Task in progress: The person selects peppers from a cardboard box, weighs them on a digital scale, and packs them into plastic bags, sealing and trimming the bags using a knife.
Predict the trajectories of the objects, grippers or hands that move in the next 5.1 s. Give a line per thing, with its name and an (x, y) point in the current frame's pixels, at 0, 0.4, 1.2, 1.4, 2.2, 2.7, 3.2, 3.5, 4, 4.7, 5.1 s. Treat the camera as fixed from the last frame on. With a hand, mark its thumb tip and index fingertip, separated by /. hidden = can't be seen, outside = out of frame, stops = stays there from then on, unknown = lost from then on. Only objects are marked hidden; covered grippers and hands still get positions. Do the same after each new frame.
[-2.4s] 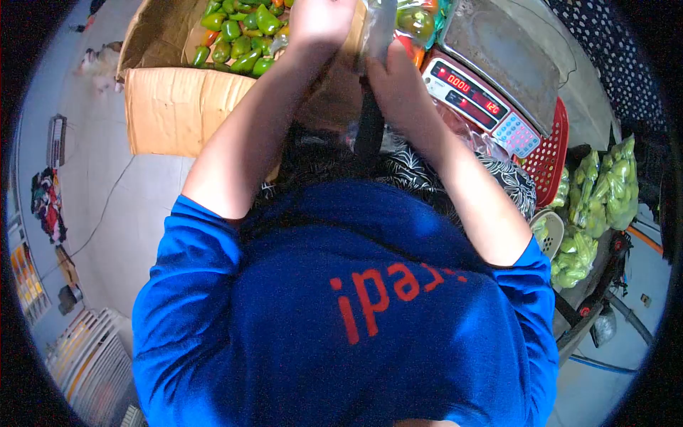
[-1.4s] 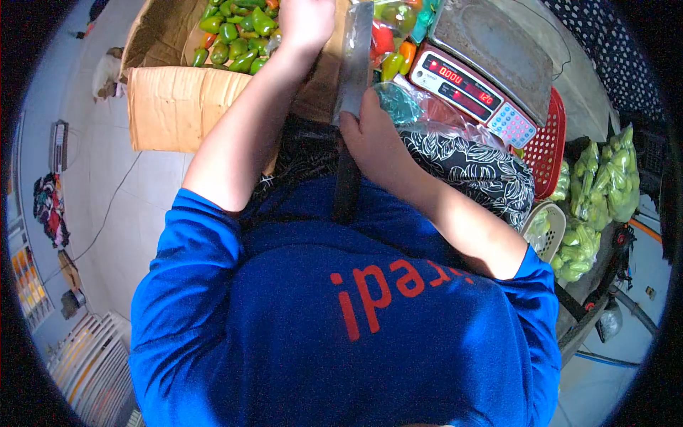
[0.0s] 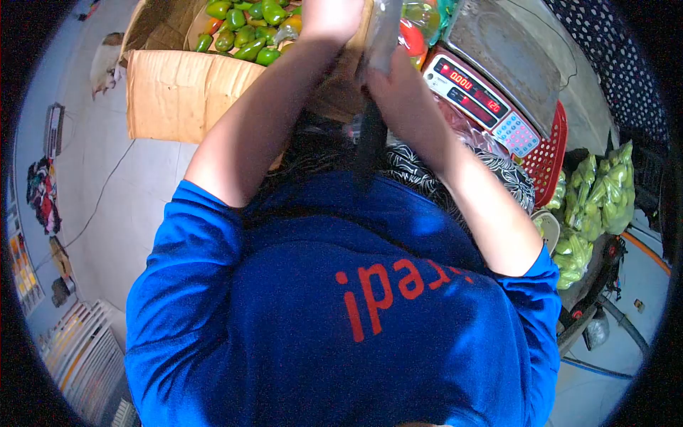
knife with black handle: (377, 75) (365, 103) (384, 65) (377, 53) (388, 49) (371, 41) (443, 41) (529, 124) (542, 125) (525, 129) (530, 137)
small clear bag of mixed peppers: (416, 27) (409, 27) (424, 19) (421, 18) (429, 9) (418, 7) (391, 117) (391, 117) (411, 124) (453, 121) (442, 120)
left hand: outside outside outside outside outside outside outside outside (418, 129)/(434, 76) (476, 123)/(485, 64) (473, 96)/(482, 77)
right hand: (369, 70)/(381, 61) (354, 105)/(369, 92) (377, 59)/(390, 51) (376, 49)/(384, 34) (392, 48)/outside (369, 28)/outside (446, 38)/outside (525, 128)/(535, 103) (522, 130)/(515, 115) (498, 131)/(488, 115) (488, 144)/(487, 134)

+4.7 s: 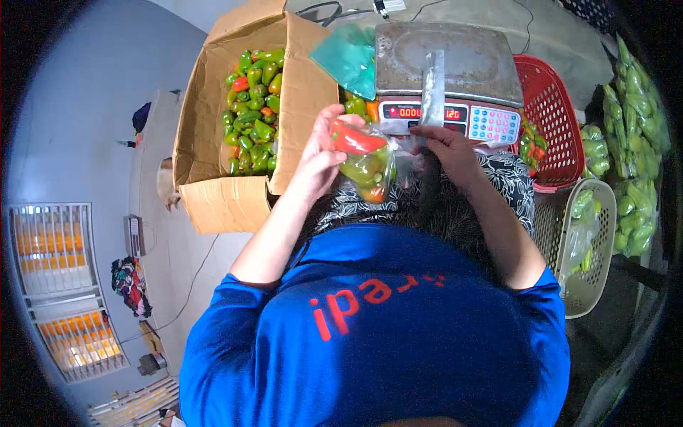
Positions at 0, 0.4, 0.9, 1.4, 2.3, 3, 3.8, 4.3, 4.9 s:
knife with black handle: (432, 123) (418, 131) (484, 106) (576, 165) (399, 60) (349, 90) (359, 95) stops
small clear bag of mixed peppers: (362, 160) (371, 161) (437, 150) (544, 149) (532, 147) stops
clear plastic bag: hidden hidden hidden (408, 159) (396, 157) (381, 173) (353, 153) (343, 149) (355, 144)
left hand: (347, 157)/(345, 108) (349, 137)/(365, 113) (353, 131)/(365, 114) (368, 146)/(374, 137) (396, 198)/(397, 169) (399, 202)/(405, 193) (311, 120)/(317, 127) (286, 113)/(292, 121) (302, 120)/(295, 122)
right hand: (423, 140)/(411, 132) (406, 159)/(406, 150) (479, 139)/(478, 135) (572, 151)/(572, 156) (409, 86)/(400, 72) (353, 142)/(346, 115) (391, 158)/(391, 157) (399, 140)/(402, 142) (415, 121)/(412, 127)

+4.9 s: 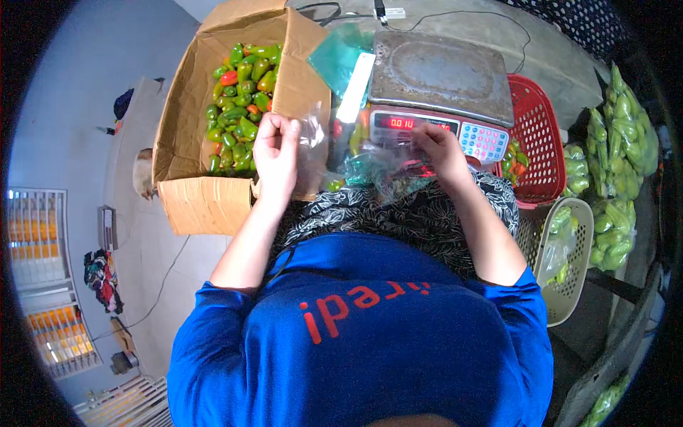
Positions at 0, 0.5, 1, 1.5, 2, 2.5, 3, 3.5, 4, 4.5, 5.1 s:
clear plastic bag: (352, 155) (408, 148) (262, 115) (376, 200) (390, 198) (396, 208) (380, 191) (396, 214) (394, 205) (390, 196) (401, 195)
left hand: (299, 124)/(291, 126) (358, 165)/(357, 161) (257, 105)/(257, 109) (371, 203)/(364, 177) (364, 197)/(360, 182) (374, 185)/(359, 135) (336, 153)/(334, 150) (373, 191)/(371, 183) (367, 179)/(366, 174) (359, 169)/(356, 165) (398, 200)/(390, 163)
right hand: (411, 135)/(407, 141) (479, 103)/(472, 110) (447, 117)/(460, 95) (380, 209)/(372, 176) (391, 188)/(401, 182) (381, 222)/(395, 215) (387, 219)/(391, 204) (388, 206)/(395, 199) (391, 190)/(387, 201) (393, 168)/(398, 187) (383, 189)/(385, 189)

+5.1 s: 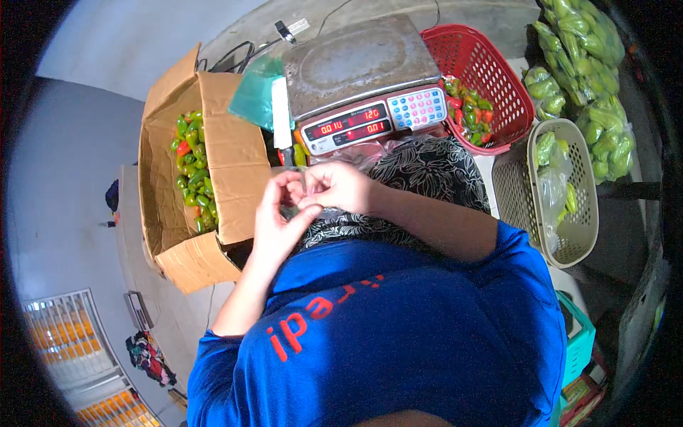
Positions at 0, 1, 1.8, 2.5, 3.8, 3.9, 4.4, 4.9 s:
clear plastic bag: (306, 203) (306, 197) (296, 181) (309, 200) (295, 174) (295, 173) (262, 171) (266, 203)
green pepper: hidden hidden hidden hidden (214, 187) (214, 183) (249, 190) (263, 205)
left hand: (317, 207)/(298, 177) (291, 189)/(285, 165) (270, 179)/(272, 169) (293, 182)/(294, 172) (212, 196)/(209, 176) (213, 193)/(208, 177) (235, 214)/(252, 212) (255, 200)/(270, 189)
right hand: (302, 202)/(307, 200) (304, 199)/(311, 199) (307, 182)/(309, 181) (323, 147)/(313, 149) (327, 162)/(309, 157) (326, 162)/(308, 157) (293, 174)/(262, 151) (291, 210)/(263, 190)

